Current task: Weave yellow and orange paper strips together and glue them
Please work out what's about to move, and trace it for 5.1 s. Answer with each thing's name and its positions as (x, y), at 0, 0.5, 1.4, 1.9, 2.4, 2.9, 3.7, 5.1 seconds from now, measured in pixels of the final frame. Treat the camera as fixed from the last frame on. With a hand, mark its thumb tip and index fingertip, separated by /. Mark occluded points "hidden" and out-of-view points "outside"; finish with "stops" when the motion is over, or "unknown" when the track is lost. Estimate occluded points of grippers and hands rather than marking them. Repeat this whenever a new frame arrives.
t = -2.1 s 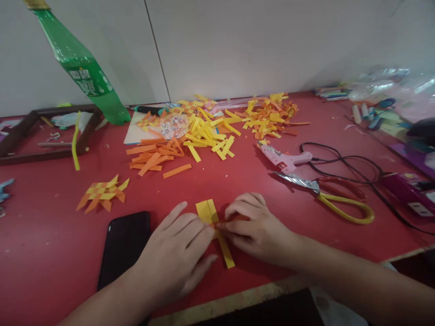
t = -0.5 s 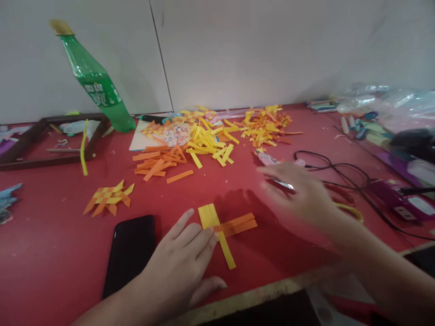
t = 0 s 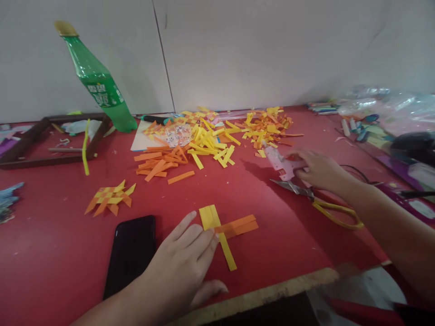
pink hot glue gun: (281, 165) (275, 178) (255, 217) (252, 219) (254, 219) (249, 215) (269, 178) (272, 178)
left hand: (231, 288)/(223, 239) (231, 289)/(219, 245) (229, 294)/(219, 241) (229, 296)/(220, 240) (229, 297)/(220, 241) (232, 296)/(221, 240) (230, 310)/(221, 240) (235, 306)/(221, 238)

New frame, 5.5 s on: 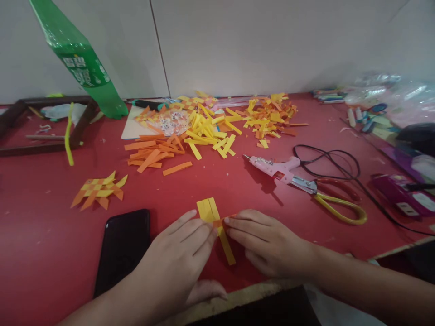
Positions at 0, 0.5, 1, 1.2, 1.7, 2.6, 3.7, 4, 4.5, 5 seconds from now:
yellow and orange paper strip weave: (214, 222) (214, 223) (214, 220) (214, 220) (213, 219) (212, 217) (213, 221) (211, 218) (207, 212) (209, 200)
left hand: (232, 297)/(218, 232) (231, 296)/(220, 238) (233, 298)/(219, 233) (232, 300)/(219, 232) (234, 297)/(220, 230) (224, 283)/(222, 228) (227, 263)/(216, 231) (223, 259)/(212, 237) (217, 247)/(212, 217) (199, 206)/(190, 195)
right hand: (248, 242)/(227, 234) (245, 241)/(224, 234) (245, 241)/(226, 236) (245, 241)/(224, 234) (245, 240)/(223, 233) (245, 240)/(223, 233) (237, 248)/(222, 233) (227, 242)/(220, 230) (223, 220)/(219, 222) (236, 198)/(232, 185)

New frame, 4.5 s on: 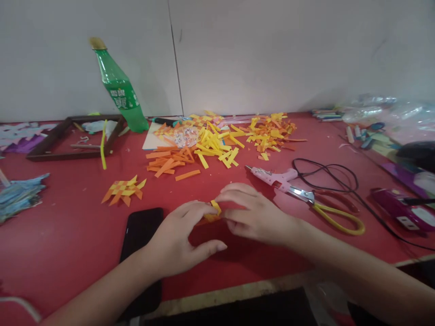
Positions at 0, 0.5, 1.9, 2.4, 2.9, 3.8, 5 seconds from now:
yellow and orange paper strip weave: (213, 212) (215, 201) (216, 218) (219, 218) (221, 221) (220, 213) (219, 222)
orange paper strip: (188, 175) (188, 175) (190, 175) (207, 190) (214, 219) (232, 225) (208, 203)
left hand: (221, 241)/(217, 215) (207, 204)/(200, 196) (194, 175)/(192, 167) (206, 189)/(206, 184) (213, 217)/(213, 215) (222, 236)/(221, 236) (204, 209)/(201, 216)
right hand: (226, 219)/(223, 221) (237, 199)/(234, 189) (227, 223)/(218, 216) (232, 209)/(225, 210) (223, 224)/(218, 206) (231, 221)/(238, 223) (224, 224)/(220, 221)

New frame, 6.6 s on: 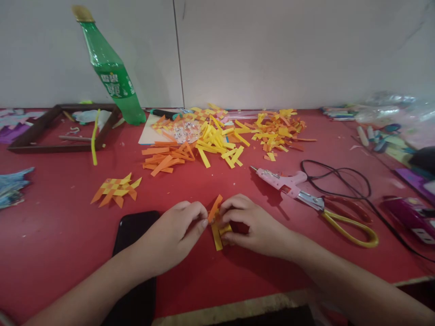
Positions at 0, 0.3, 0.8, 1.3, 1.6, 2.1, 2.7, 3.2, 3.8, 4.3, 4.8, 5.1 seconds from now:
orange paper strip: (213, 211) (213, 211) (219, 201) (222, 200) (220, 200) (222, 201) (223, 197) (223, 198) (224, 197) (219, 201) (212, 221) (205, 220)
left hand: (204, 220)/(203, 228) (205, 218)/(204, 226) (208, 225)/(214, 210) (202, 221)/(210, 228) (208, 230)/(217, 229) (213, 229)/(214, 230) (214, 230)/(212, 226) (219, 227)/(213, 228) (212, 222)/(211, 226) (205, 216)/(213, 209) (199, 227)/(210, 222) (192, 245)/(199, 254)
right hand: (223, 235)/(221, 231) (224, 232)/(221, 231) (225, 231)/(224, 233) (224, 247)/(226, 235) (224, 237)/(225, 235) (221, 225)/(221, 227) (226, 220)/(219, 217) (234, 230)/(218, 216) (230, 228)/(218, 216) (228, 225)/(218, 217) (226, 221)/(219, 212) (226, 219)/(219, 210)

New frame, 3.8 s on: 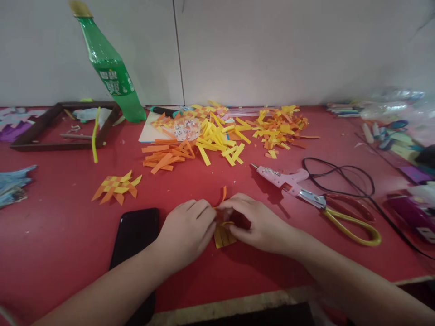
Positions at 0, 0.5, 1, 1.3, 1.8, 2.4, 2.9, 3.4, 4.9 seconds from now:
orange paper strip: (224, 195) (219, 198) (212, 218) (204, 217) (216, 262) (218, 236) (220, 237) stops
left hand: (212, 220)/(211, 223) (205, 214)/(213, 206) (199, 224)/(210, 219) (191, 242)/(198, 251) (194, 261)/(193, 271) (210, 235)/(205, 236) (210, 233)/(209, 235) (209, 229)/(209, 231) (213, 235)/(212, 230)
right hand: (230, 226)/(218, 213) (227, 223)/(218, 214) (226, 219)/(218, 209) (226, 217)/(219, 207) (229, 215)/(216, 206) (227, 211)/(217, 204) (231, 240)/(214, 211) (234, 226)/(214, 213) (232, 239)/(214, 215)

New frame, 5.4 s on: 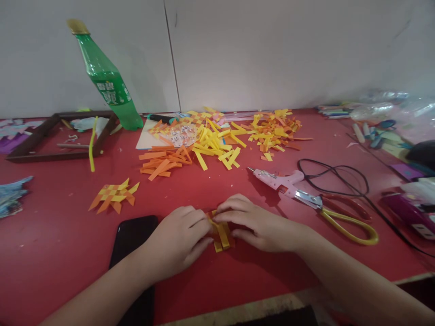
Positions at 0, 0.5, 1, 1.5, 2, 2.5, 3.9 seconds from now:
left hand: (209, 237)/(208, 236) (211, 235)/(208, 236) (210, 235)/(211, 232) (212, 242)/(222, 236) (214, 243)/(221, 239) (214, 245)/(221, 237) (228, 281)/(224, 237)
right hand: (234, 232)/(214, 223) (232, 238)/(212, 219) (234, 228)/(215, 218) (233, 262)/(232, 241) (228, 242)/(228, 242) (229, 220)/(227, 226) (226, 217)/(225, 215)

